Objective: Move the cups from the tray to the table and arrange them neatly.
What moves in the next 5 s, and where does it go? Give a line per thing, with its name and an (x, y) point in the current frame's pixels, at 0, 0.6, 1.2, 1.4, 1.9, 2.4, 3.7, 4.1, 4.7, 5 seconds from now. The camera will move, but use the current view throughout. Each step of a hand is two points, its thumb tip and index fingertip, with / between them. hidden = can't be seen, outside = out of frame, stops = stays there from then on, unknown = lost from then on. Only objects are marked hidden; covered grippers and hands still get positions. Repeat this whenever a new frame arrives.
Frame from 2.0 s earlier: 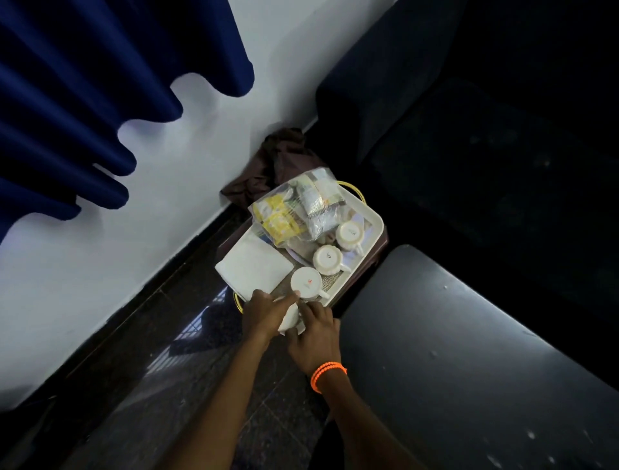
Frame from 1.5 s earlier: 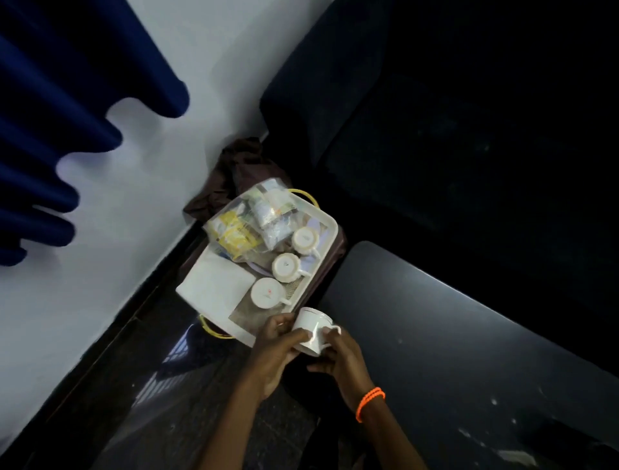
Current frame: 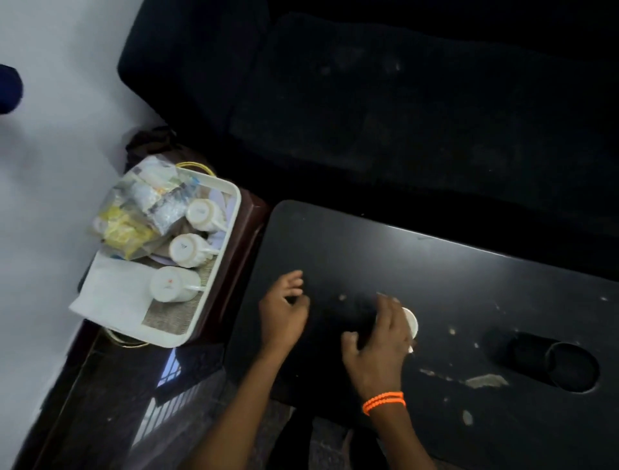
plain white mug: (174, 285) (174, 291) (279, 309) (332, 327) (369, 337) stops
patterned white teacup: (190, 250) (190, 250) (190, 250) (190, 250) (190, 250) (190, 250) (301, 289) (337, 302) (339, 309) (340, 310)
left hand: (302, 301)/(304, 274) (161, 261)/(164, 279) (268, 338)/(275, 292) (326, 352)/(333, 311) (359, 351)/(372, 317) (284, 297)/(296, 270) (293, 313)/(293, 273) (342, 325)/(336, 291) (313, 325)/(327, 293) (240, 255)/(240, 234)
right hand: (353, 335)/(379, 299) (182, 289)/(191, 284) (275, 339)/(293, 304) (322, 353)/(348, 329) (359, 357)/(380, 342) (310, 349)/(322, 358) (308, 312)/(313, 279) (351, 307)/(346, 290) (372, 308)/(351, 292) (314, 271)/(304, 264)

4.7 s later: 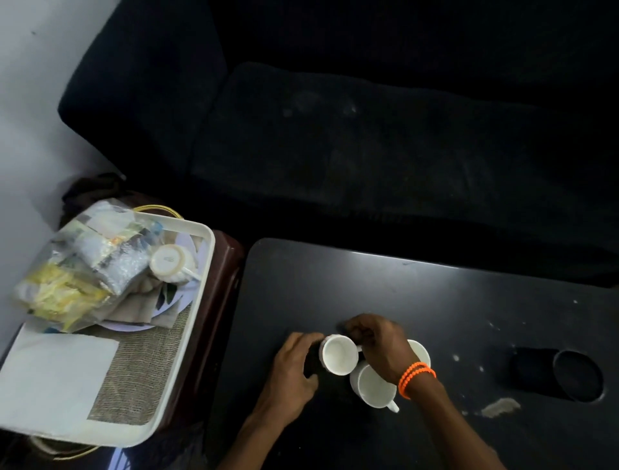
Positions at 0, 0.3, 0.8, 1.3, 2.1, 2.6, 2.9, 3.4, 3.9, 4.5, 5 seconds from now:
plain white mug: (418, 353) (418, 353) (418, 353) (418, 353) (418, 353) (418, 353) (418, 353) (418, 353) (418, 353) (418, 353) (435, 395)
plain white mug: (374, 386) (374, 386) (374, 386) (374, 386) (374, 386) (374, 386) (372, 390) (365, 405) (342, 428) stops
patterned white teacup: (172, 263) (172, 263) (174, 260) (218, 261) (372, 316) stops
left hand: (312, 379)/(323, 338) (221, 306)/(219, 282) (150, 243)/(158, 250) (213, 258)/(203, 251) (365, 334)/(374, 299) (340, 348)/(342, 319) (354, 404)/(354, 395) (336, 382)/(360, 386) (323, 410)/(335, 405) (385, 363)/(395, 365) (412, 369)/(439, 382)
right hand: (375, 347)/(349, 332) (308, 314)/(295, 308) (177, 276)/(184, 249) (233, 262)/(232, 263) (374, 337)/(381, 311) (406, 368)/(414, 356) (383, 414)/(391, 387) (385, 428)/(379, 390) (367, 462)/(360, 430) (444, 366)/(442, 346) (454, 390)/(437, 381)

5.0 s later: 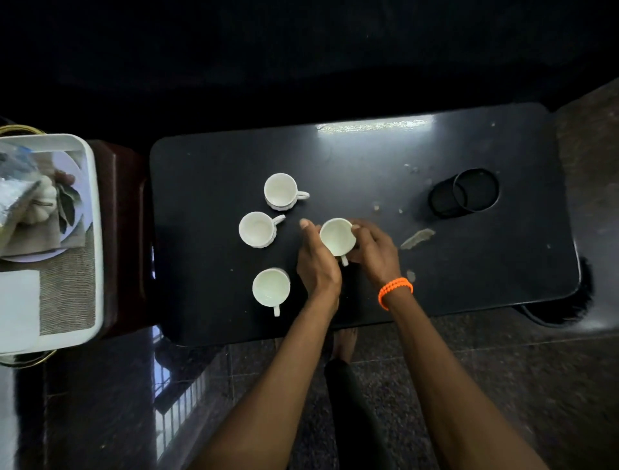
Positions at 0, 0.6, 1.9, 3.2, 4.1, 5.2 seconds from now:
plain white mug: (338, 237) (342, 270) (336, 280) stops
patterned white teacup: (258, 230) (258, 230) (258, 230) (264, 230) (267, 219) (262, 221)
patterned white teacup: (281, 191) (281, 191) (282, 191) (328, 209) (328, 218) (327, 218)
left hand: (303, 217)/(339, 225) (325, 260)/(332, 261) (279, 190)/(268, 170) (269, 256)/(266, 210) (285, 228)/(255, 212) (288, 262)/(249, 259)
right hand: (355, 229)/(343, 226) (352, 272)/(360, 257) (307, 214)/(317, 196) (314, 231)/(340, 193) (314, 232)/(334, 204) (313, 258)/(346, 240)

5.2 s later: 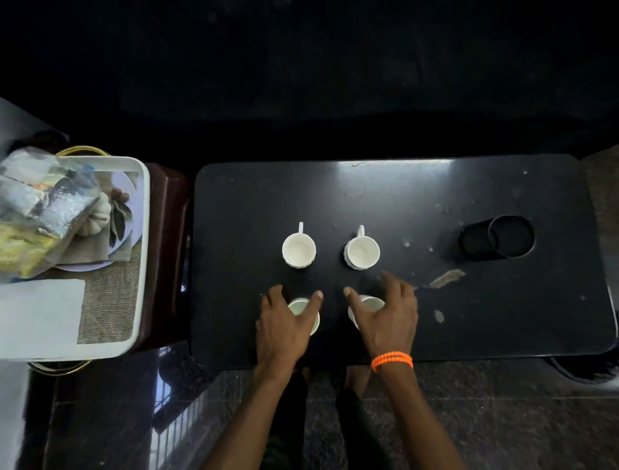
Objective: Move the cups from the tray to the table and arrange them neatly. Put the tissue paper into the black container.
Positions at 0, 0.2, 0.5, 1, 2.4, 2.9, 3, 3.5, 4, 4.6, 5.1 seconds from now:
white tissue paper: (40, 316) (40, 316) (40, 316) (40, 316) (40, 316) (32, 317) (40, 304) (224, 229) (470, 236) (531, 246) (529, 239)
left hand: (322, 293)/(282, 286) (317, 263)/(276, 234) (320, 259)/(294, 232) (327, 322)/(297, 295) (59, 345)/(39, 342) (52, 338)/(42, 342) (12, 331)/(16, 336) (209, 241)/(206, 234) (461, 252)/(471, 217) (525, 239)/(529, 233) (497, 197)/(492, 212)
right hand: (347, 291)/(379, 275) (341, 261)/(371, 238) (341, 262)/(366, 234) (336, 315)/(363, 290) (59, 304)/(82, 270) (55, 306)/(49, 299) (60, 300)/(56, 286) (236, 243)/(238, 226) (476, 275)/(487, 247) (544, 263)/(555, 245) (565, 241)/(555, 248)

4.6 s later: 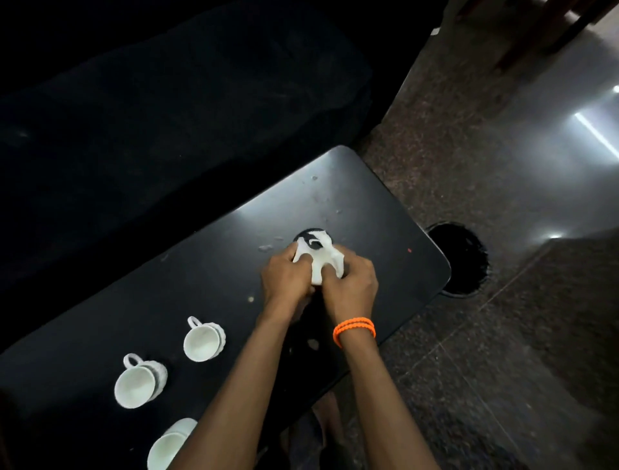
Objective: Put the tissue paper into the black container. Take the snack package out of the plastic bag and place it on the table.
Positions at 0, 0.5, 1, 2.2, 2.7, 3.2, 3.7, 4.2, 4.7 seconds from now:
white tissue paper: (319, 256) (317, 249) (305, 262) (280, 321) (269, 323) stops
black cylindrical container: (309, 242) (309, 242) (299, 272) (281, 327) (272, 324) stops
left hand: (306, 257)/(312, 247) (272, 232)/(284, 239) (268, 253)/(287, 260) (243, 321)/(254, 312) (198, 317)/(221, 316) outside outside outside outside
right hand: (329, 269)/(332, 247) (335, 240)/(343, 242) (328, 254)/(311, 257) (307, 308)/(292, 308) (273, 296)/(274, 301) outside outside outside outside

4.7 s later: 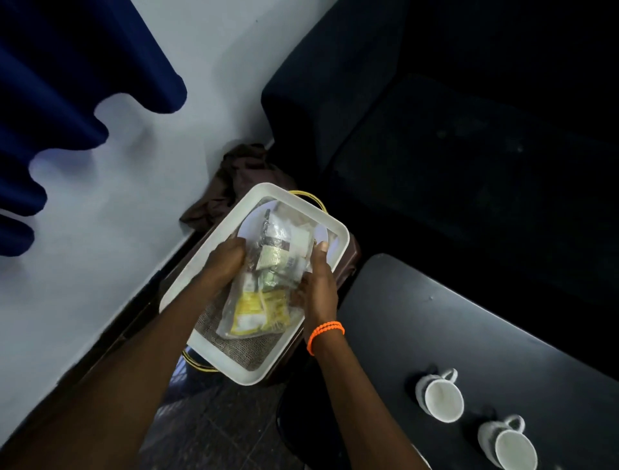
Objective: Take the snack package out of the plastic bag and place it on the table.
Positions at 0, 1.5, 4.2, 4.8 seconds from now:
clear plastic zip bag: (270, 273) (382, 374) (337, 373) (361, 381)
yellow soya chunks packet: (260, 310) (367, 386) (415, 323) (415, 323)
small green snack packet: hidden hidden (349, 344) (406, 324)
left hand: (244, 248)/(252, 258) (344, 335)/(355, 345) (304, 330)/(305, 322) (313, 332)/(307, 315)
right hand: (323, 241)/(302, 245) (432, 377)/(418, 383) (346, 360)/(348, 337) (394, 337)/(411, 317)

